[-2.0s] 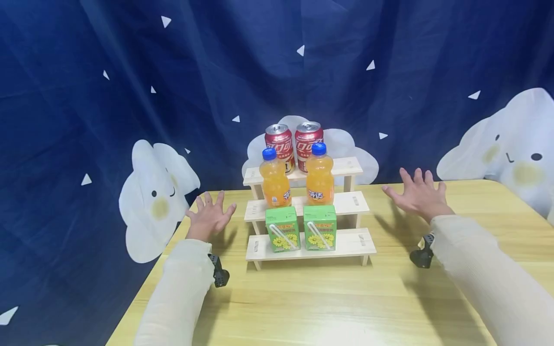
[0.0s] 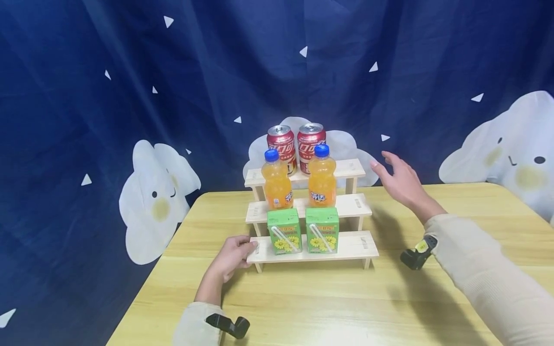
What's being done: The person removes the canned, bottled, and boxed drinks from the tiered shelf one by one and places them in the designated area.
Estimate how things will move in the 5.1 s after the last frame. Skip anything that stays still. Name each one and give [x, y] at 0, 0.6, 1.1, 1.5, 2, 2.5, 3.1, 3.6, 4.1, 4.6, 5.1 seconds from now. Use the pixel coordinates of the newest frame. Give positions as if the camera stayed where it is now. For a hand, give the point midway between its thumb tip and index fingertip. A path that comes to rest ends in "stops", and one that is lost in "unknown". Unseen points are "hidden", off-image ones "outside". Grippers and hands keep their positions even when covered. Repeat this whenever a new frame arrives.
red cola can: [312, 149] [312, 149] [312, 149] [312, 149] [311, 147] [311, 147] [324, 143] [337, 142] [360, 141] [382, 144] [398, 170]
right hand: [379, 156] [366, 151] [352, 132] [324, 130] [310, 137] [309, 138] [322, 134] [338, 131] [360, 130] [382, 134] [399, 162]

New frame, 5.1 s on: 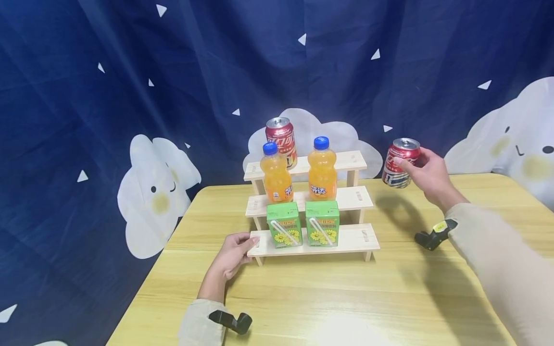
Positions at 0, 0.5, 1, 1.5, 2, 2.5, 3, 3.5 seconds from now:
red cola can: [401, 162] [405, 180] [407, 187] [407, 187] [408, 187] [405, 187] [405, 187] hidden
right hand: [402, 154] [411, 171] [412, 178] [412, 179] [415, 170] [407, 132] [352, 106] [309, 86]

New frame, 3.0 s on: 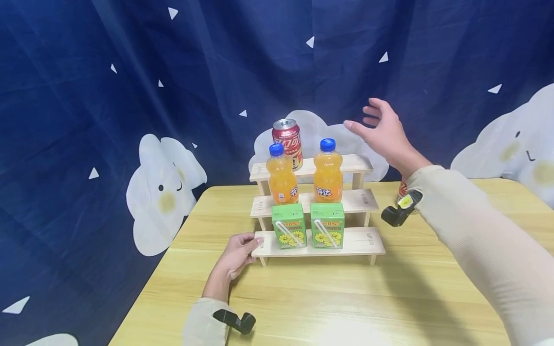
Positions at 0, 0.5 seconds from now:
right hand: [359, 108] [316, 88]

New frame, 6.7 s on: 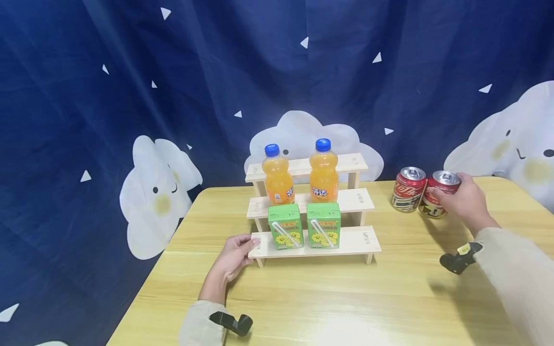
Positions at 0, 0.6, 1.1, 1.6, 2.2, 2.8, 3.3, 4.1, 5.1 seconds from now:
orange soda bottle with blue cap: [324, 173] [324, 173] [324, 173] [324, 173] [324, 173] [324, 173] [324, 172] [334, 172] [368, 172]
right hand: [446, 182] [451, 174] [438, 156] [401, 160] [356, 163] [327, 161] [322, 160] [334, 159] [370, 157]

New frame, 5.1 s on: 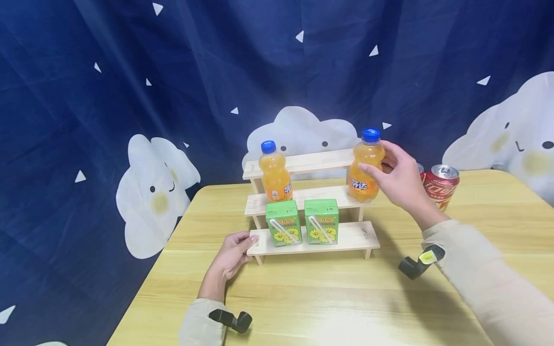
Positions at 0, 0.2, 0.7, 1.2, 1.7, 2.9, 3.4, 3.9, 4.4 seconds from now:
orange soda bottle with blue cap: [366, 167] [375, 166] [393, 168] [404, 184] [406, 191] [404, 196] stops
right hand: [368, 152] [377, 151] [398, 152] [410, 170] [412, 176] [410, 183] [410, 184] [413, 182] [422, 176]

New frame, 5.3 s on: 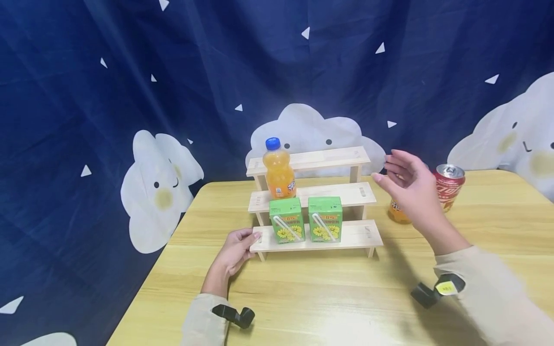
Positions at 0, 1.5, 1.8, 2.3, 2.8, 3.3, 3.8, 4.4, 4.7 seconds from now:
orange soda bottle with blue cap: [280, 170] [280, 170] [280, 170] [279, 169] [279, 169] [282, 170] [289, 169] [305, 169] [315, 168]
right hand: [382, 164] [294, 157] [286, 155] [276, 157] [275, 158] [279, 158] [287, 156] [304, 155] [313, 155]

